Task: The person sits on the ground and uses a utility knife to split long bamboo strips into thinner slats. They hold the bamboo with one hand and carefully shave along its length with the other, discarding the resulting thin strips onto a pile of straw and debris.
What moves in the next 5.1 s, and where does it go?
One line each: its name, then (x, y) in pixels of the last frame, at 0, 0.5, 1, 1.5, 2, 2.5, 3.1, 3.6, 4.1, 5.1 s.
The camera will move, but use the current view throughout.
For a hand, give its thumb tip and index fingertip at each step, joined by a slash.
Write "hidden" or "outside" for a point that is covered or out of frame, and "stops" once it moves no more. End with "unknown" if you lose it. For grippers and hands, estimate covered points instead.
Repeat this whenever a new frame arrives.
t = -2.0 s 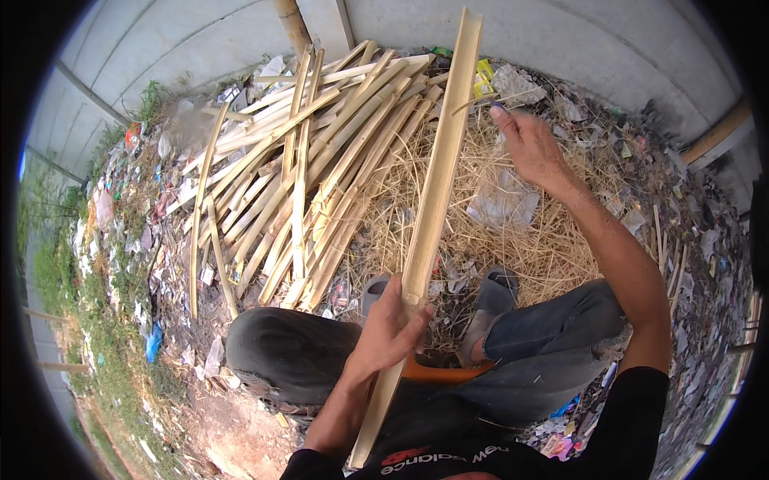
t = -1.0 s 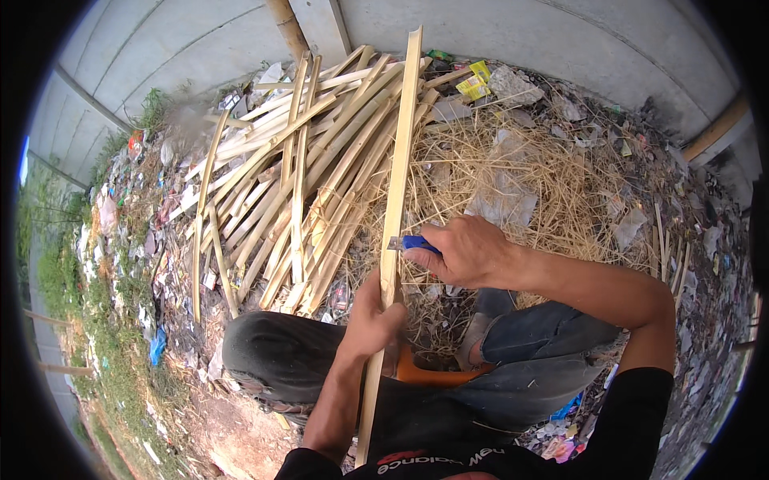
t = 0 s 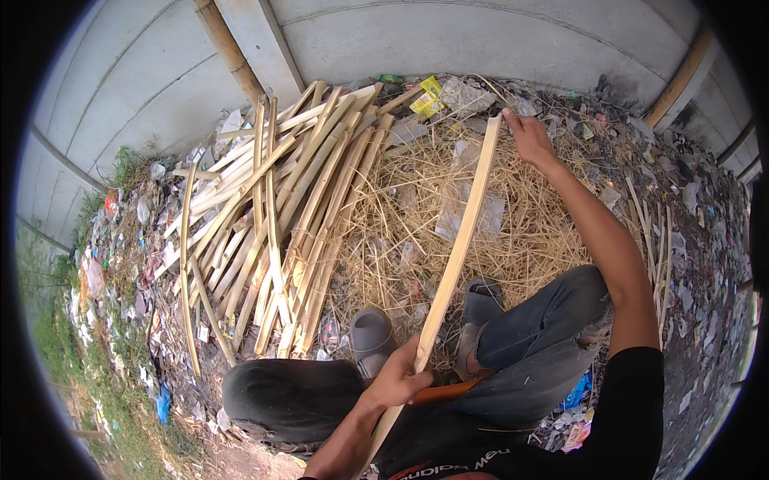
long split bamboo strip: (441, 302) (376, 288) (364, 293) (394, 302) (388, 288) (382, 282) (449, 308) (405, 278) (410, 270) (391, 270)
blue utility knife: (506, 113) (463, 152) (379, 267) (415, 157) (470, 143) (407, 229) (544, 107) (445, 213) (448, 186) (420, 245)
left hand: (428, 381)/(438, 348) (389, 343)/(390, 321) (378, 332)/(378, 319) (401, 357)/(403, 339) (403, 341)/(401, 327) (397, 329)/(395, 313) (434, 369)/(426, 347) (420, 337)/(406, 306) (423, 335)/(396, 295) (396, 331)/(380, 293)
right hand: (507, 109)/(518, 132) (454, 162)/(475, 176) (377, 275)/(404, 267) (411, 162)/(442, 178) (470, 152)/(488, 167) (401, 243)/(426, 241) (536, 103)/(542, 124) (427, 214)/(440, 230) (445, 196)/(452, 189) (406, 255)/(436, 260)

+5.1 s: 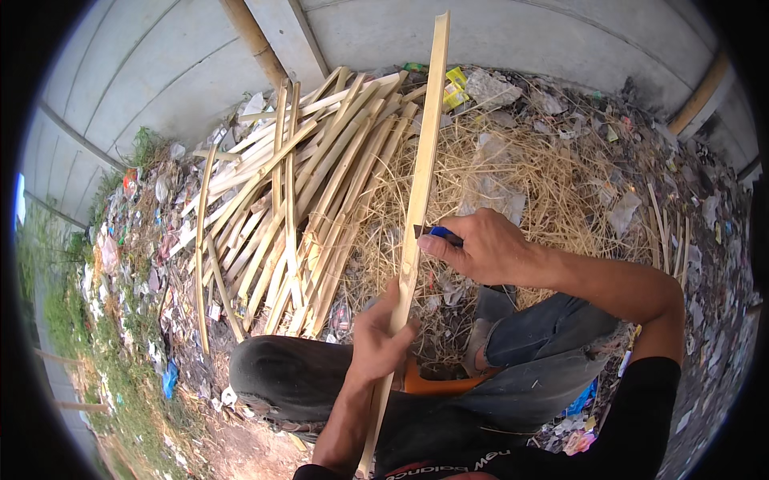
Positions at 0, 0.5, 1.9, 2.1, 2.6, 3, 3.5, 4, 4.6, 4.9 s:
long split bamboo strip: (410, 258) (408, 258) (415, 264) (417, 263) (417, 267) (401, 261) (401, 247) (357, 243) (390, 243) (313, 255)
blue utility knife: (441, 234) (439, 237) (440, 257) (443, 256) (443, 261) (460, 195) (431, 223) (432, 285) (428, 269) (496, 309)
left hand: (409, 320)/(396, 280) (415, 319)/(402, 282) (417, 322)/(406, 286) (418, 323)/(407, 287) (419, 321)/(411, 285) (411, 308)/(387, 273) (413, 297)/(383, 259) (386, 285)/(360, 257) (391, 268)/(383, 248) (319, 264)/(320, 256)
right hand: (426, 243)/(456, 251) (419, 256)/(457, 251) (416, 279)/(466, 275) (420, 280)/(470, 276) (425, 296)/(469, 282) (442, 241)/(471, 221) (409, 236)/(445, 250) (414, 280)/(431, 277) (408, 284)/(411, 276) (460, 308)/(455, 306)

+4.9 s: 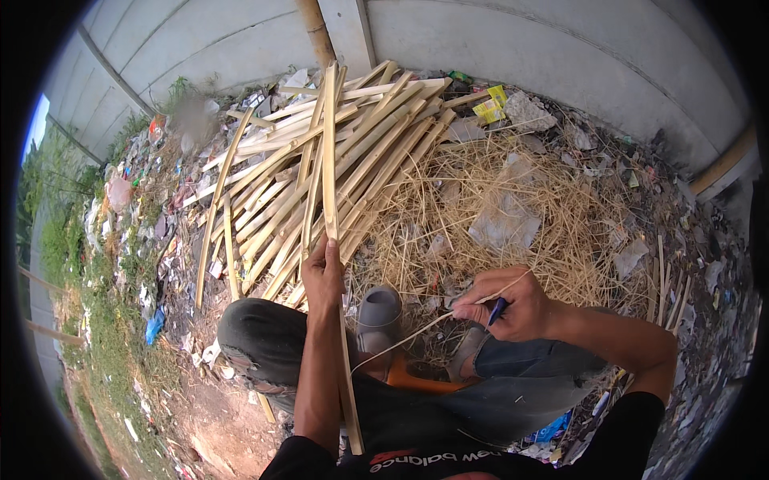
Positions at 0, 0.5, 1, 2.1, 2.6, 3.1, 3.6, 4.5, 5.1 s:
long split bamboo strip: (332, 230) (246, 186) (157, 158) (404, 264) (444, 294) (401, 254) (413, 257) (469, 295) (440, 271)
blue utility knife: (497, 311) (590, 237) (586, 237) (422, 277) (554, 101) (422, 268) (435, 235) (604, 123) (481, 249)
left hand: (336, 240)/(338, 233) (219, 113)/(226, 126) (140, 28)/(159, 21) (404, 302)/(410, 277) (411, 347)/(418, 310) (396, 308)/(397, 270) (404, 316)/(411, 276) (421, 363)/(432, 325) (430, 328)/(423, 298)
right hand: (465, 304)/(461, 301) (567, 230)/(567, 235) (577, 213)/(573, 225) (419, 290)/(445, 283) (529, 120)/(538, 153) (418, 274)/(445, 273) (426, 246)/(455, 248) (604, 122)/(602, 152) (481, 254)/(497, 257)

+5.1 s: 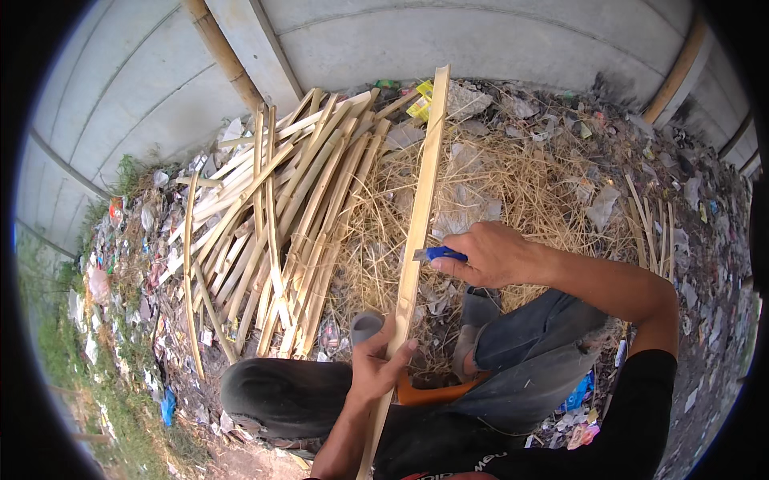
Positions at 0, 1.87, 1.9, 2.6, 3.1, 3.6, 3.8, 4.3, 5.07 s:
long split bamboo strip: (408, 286) (426, 291) (423, 289) (418, 293) (436, 304) (419, 299) (401, 290) (394, 290) (403, 293)
blue utility knife: (441, 253) (467, 177) (465, 184) (462, 185) (551, 99) (457, 193) (423, 280) (406, 279) (437, 215)
left hand: (415, 344)/(401, 316) (428, 357)/(408, 318) (426, 355)/(408, 318) (418, 354)/(404, 324) (425, 380)/(422, 336) (415, 352)/(426, 325) (406, 328)/(411, 308) (404, 332)/(408, 312) (405, 350)/(402, 323)
right hand: (441, 259)/(460, 256) (444, 192)/(457, 199) (441, 203)/(456, 207) (454, 207)/(474, 215) (548, 97)/(540, 124) (435, 206)/(451, 209) (416, 292)/(442, 284) (402, 277)/(436, 274) (432, 223)/(463, 229)

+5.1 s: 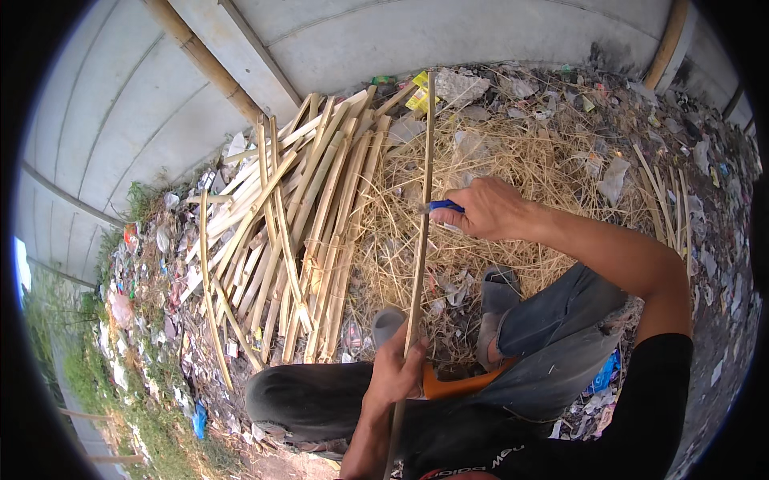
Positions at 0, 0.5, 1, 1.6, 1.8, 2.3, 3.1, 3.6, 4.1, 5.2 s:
long split bamboo strip: (417, 288) (400, 292) (383, 295) (356, 299) (393, 293) (427, 272) (388, 282) (388, 284) (402, 282) (388, 282)
blue utility knife: (442, 206) (541, 92) (463, 164) (431, 197) (451, 179) (473, 141) (404, 229) (397, 238) (450, 121) (406, 263)
left hand: (423, 345)/(418, 318) (403, 383)/(393, 346) unknown
right hand: (437, 215)/(471, 218) (539, 89)/(543, 123) (448, 189)/(460, 187) (399, 215)/(394, 218) (420, 184)/(421, 197) (445, 139)/(450, 154) (397, 246)/(425, 228) (397, 250)/(419, 231) (435, 145)/(466, 164) (403, 262)/(429, 248)

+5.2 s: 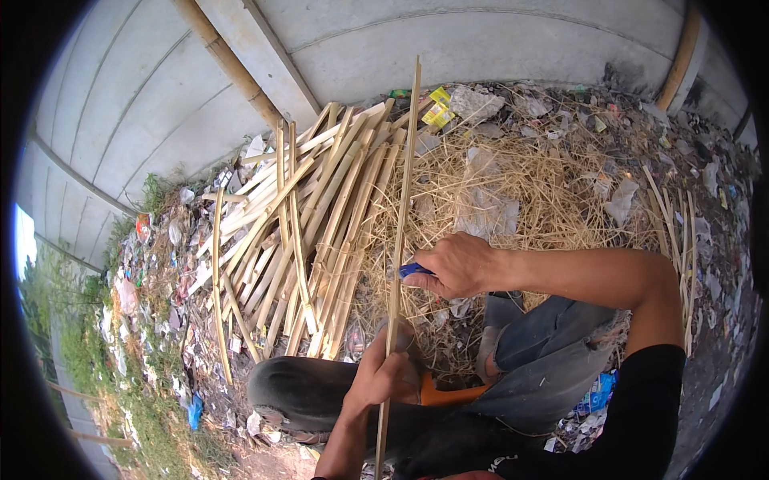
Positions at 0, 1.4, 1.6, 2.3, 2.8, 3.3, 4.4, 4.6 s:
long split bamboo strip: (395, 288) (410, 324) (409, 314) (387, 283) (385, 298) (430, 336) (387, 298) (388, 299)
blue utility knife: (413, 270) (499, 112) (443, 191) (402, 265) (399, 261) (504, 113) (403, 286) (404, 280)
left hand: (398, 357)/(406, 333) (409, 407)/(419, 379) (415, 384)/(423, 353) (398, 320)/(416, 321) (388, 321)/(407, 329) (418, 377)/(433, 381) (390, 327)/(402, 337) (391, 330)/(402, 339)
right hand: (411, 268)/(436, 258) (478, 119)/(506, 136) (425, 200)/(449, 211) (406, 279)/(418, 262) (396, 269)/(431, 254) (503, 108)/(530, 130) (401, 300)/(433, 288) (404, 287)/(437, 270)

